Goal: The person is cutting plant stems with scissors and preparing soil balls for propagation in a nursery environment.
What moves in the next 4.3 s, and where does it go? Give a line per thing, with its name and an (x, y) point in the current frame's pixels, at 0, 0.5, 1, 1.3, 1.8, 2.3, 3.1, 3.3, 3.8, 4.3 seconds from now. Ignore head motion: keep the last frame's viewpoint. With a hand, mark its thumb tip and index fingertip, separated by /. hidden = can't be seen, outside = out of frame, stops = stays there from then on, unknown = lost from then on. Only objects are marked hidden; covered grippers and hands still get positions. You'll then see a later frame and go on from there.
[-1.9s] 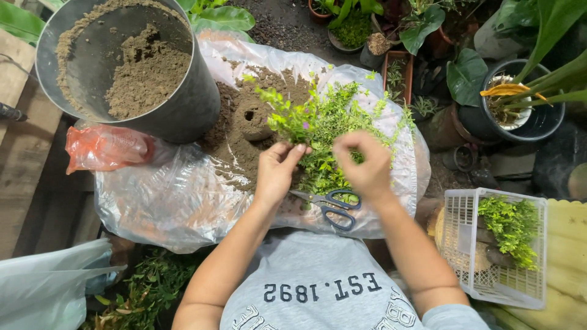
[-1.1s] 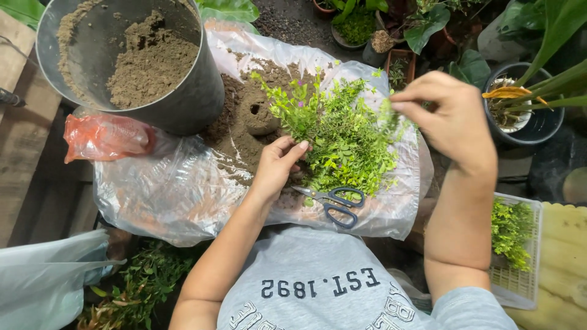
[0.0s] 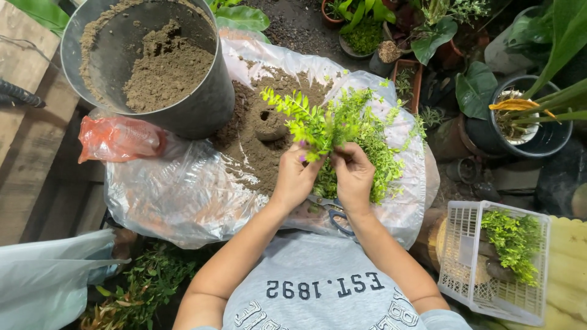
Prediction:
bunch of green leafy cuttings: (314, 125) (296, 123) (295, 120) (298, 118) (312, 115) (318, 114) (316, 113) (327, 114) (325, 110) (330, 127)
fine-leaved green sprig: hidden hidden (383, 139) (389, 116) (350, 148) hidden hidden hidden hidden hidden
left hand: (323, 154)/(324, 156) (308, 149)/(309, 144) (309, 150)/(312, 147) (310, 149)/(312, 148) (325, 149)/(328, 143) (322, 141)/(324, 143) (322, 142)/(324, 141) (327, 144)/(330, 138) (331, 144)/(336, 141) (319, 159)/(329, 153)
right hand: (335, 155)/(337, 148) (369, 120)/(365, 114) (384, 107)/(387, 100) (410, 96)/(415, 89) (377, 120)/(381, 108) (371, 125)/(369, 114) (447, 123)/(454, 119) (443, 132)/(450, 131) (402, 144)/(405, 131) (343, 154)/(345, 149)

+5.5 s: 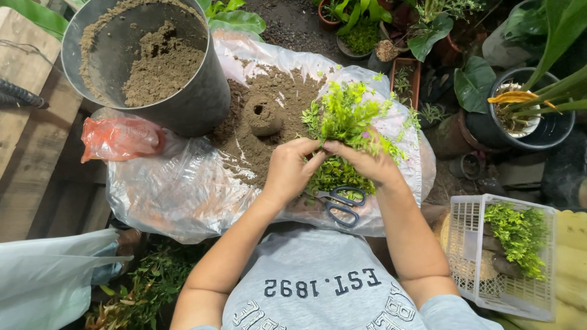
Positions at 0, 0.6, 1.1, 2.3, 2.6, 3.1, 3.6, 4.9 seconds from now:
bunch of green leafy cuttings: (347, 116) (348, 112) (312, 98) (319, 100) (324, 101) (329, 95) (331, 91) (370, 64)
blue-handled scissors: (334, 201) (334, 201) (334, 201) (334, 201) (334, 201) (334, 201) (349, 191) (520, 75)
left hand: (325, 154)/(323, 145) (327, 153)/(336, 144) (313, 140)/(310, 136) (325, 141)/(326, 133) (325, 145)/(328, 138) (319, 136)/(324, 138) (316, 125)/(319, 122) (343, 90)/(344, 90)
right hand: (327, 148)/(327, 135) (331, 143)/(327, 119) (295, 197)/(288, 189) (332, 145)/(340, 138) (337, 148)/(336, 140) (358, 189)/(357, 183) (342, 205)/(349, 190) (447, 117)/(473, 104)

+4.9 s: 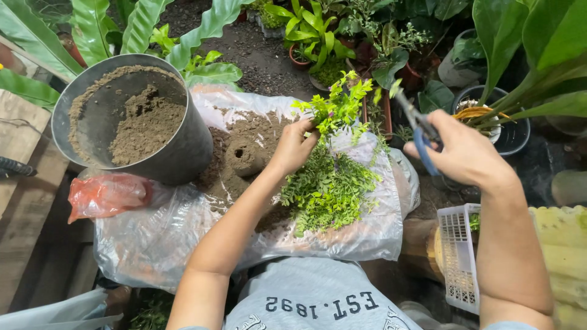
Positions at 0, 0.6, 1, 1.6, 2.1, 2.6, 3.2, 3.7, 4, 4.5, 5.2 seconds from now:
bunch of green leafy cuttings: (338, 108) (343, 127) (342, 126) (341, 120) (343, 118) (346, 118) (326, 108) (347, 99) (330, 93) (292, 113) (272, 133)
blue-handled scissors: (416, 125) (416, 127) (410, 111) (384, 126) (376, 111) (381, 91) (379, 180) (372, 119) (395, 157) (315, 239) (316, 243)
left hand: (317, 133)/(319, 132) (318, 144)/(320, 144) (320, 145)/(316, 147) (322, 139)/(327, 137) (324, 140)/(320, 140) (322, 138)/(319, 137) (312, 136)/(312, 132) (328, 125)/(328, 123) (315, 121)/(318, 114) (287, 149)/(290, 147) (256, 169)/(255, 162)
right hand: (407, 146)/(428, 132) (411, 149)/(426, 131) (408, 135)/(427, 118) (392, 147)/(412, 113) (375, 136)/(400, 112) (379, 115)/(406, 103) (372, 201)/(392, 180) (372, 141)/(401, 118) (385, 174)/(402, 157) (326, 248)/(333, 233) (266, 164)/(265, 149)

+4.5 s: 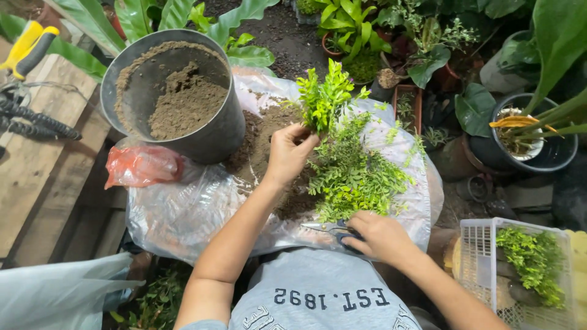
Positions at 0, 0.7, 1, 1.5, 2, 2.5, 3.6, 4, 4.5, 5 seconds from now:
bunch of green leafy cuttings: (327, 99) (305, 118) (293, 110) (278, 118) (277, 134) (279, 132) (280, 134) (278, 132) stops
left hand: (317, 136)/(320, 134) (285, 153)/(284, 146) (275, 147)/(274, 132) (283, 161)/(267, 134) (281, 158)/(267, 139) (270, 154)/(263, 140) stops
right hand: (345, 240)/(354, 226) (295, 149)/(295, 134) (281, 135)/(283, 120) (275, 132)/(273, 124) (276, 142)/(275, 127) (289, 156)/(287, 132) (297, 149)/(288, 133) (292, 144)/(290, 127) (290, 148)/(282, 123) (291, 147)/(284, 131)

